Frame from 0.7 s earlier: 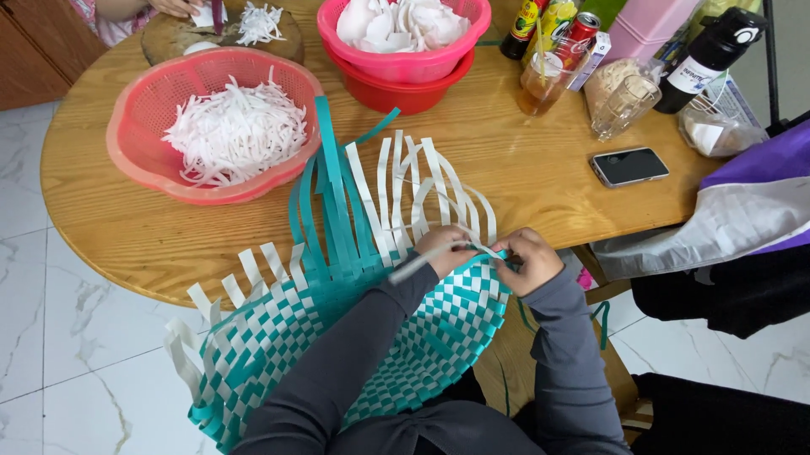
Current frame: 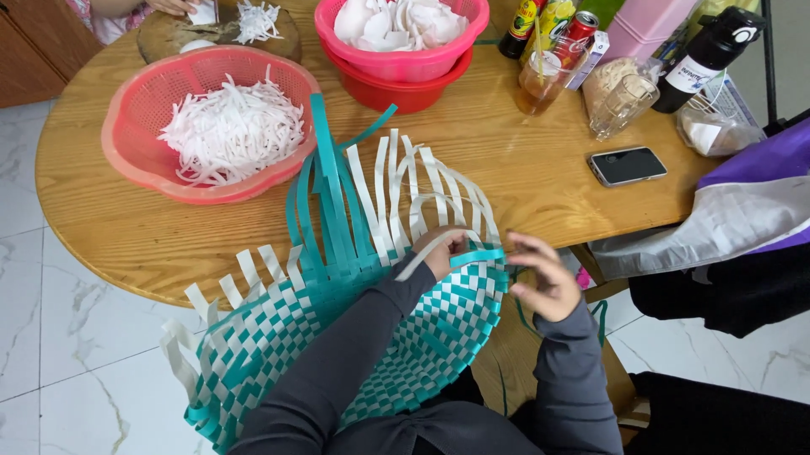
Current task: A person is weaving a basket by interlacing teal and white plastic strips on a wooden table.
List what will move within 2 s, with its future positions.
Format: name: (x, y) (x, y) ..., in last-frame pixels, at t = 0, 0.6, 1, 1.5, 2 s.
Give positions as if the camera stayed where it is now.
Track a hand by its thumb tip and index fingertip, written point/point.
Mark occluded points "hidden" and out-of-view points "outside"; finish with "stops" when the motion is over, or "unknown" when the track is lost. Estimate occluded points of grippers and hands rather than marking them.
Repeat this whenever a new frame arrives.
teal and white woven basket: (354, 322) (355, 329) (360, 327) (367, 331) (373, 336)
left hand: (481, 255)/(466, 245) (477, 269)/(472, 224) (477, 261)/(467, 246) (466, 272)/(448, 239) (455, 275)/(454, 244)
right hand: (509, 285)/(506, 261) (504, 242)/(504, 240) (508, 244)/(505, 248) (512, 246)/(520, 232) (518, 248)/(523, 250)

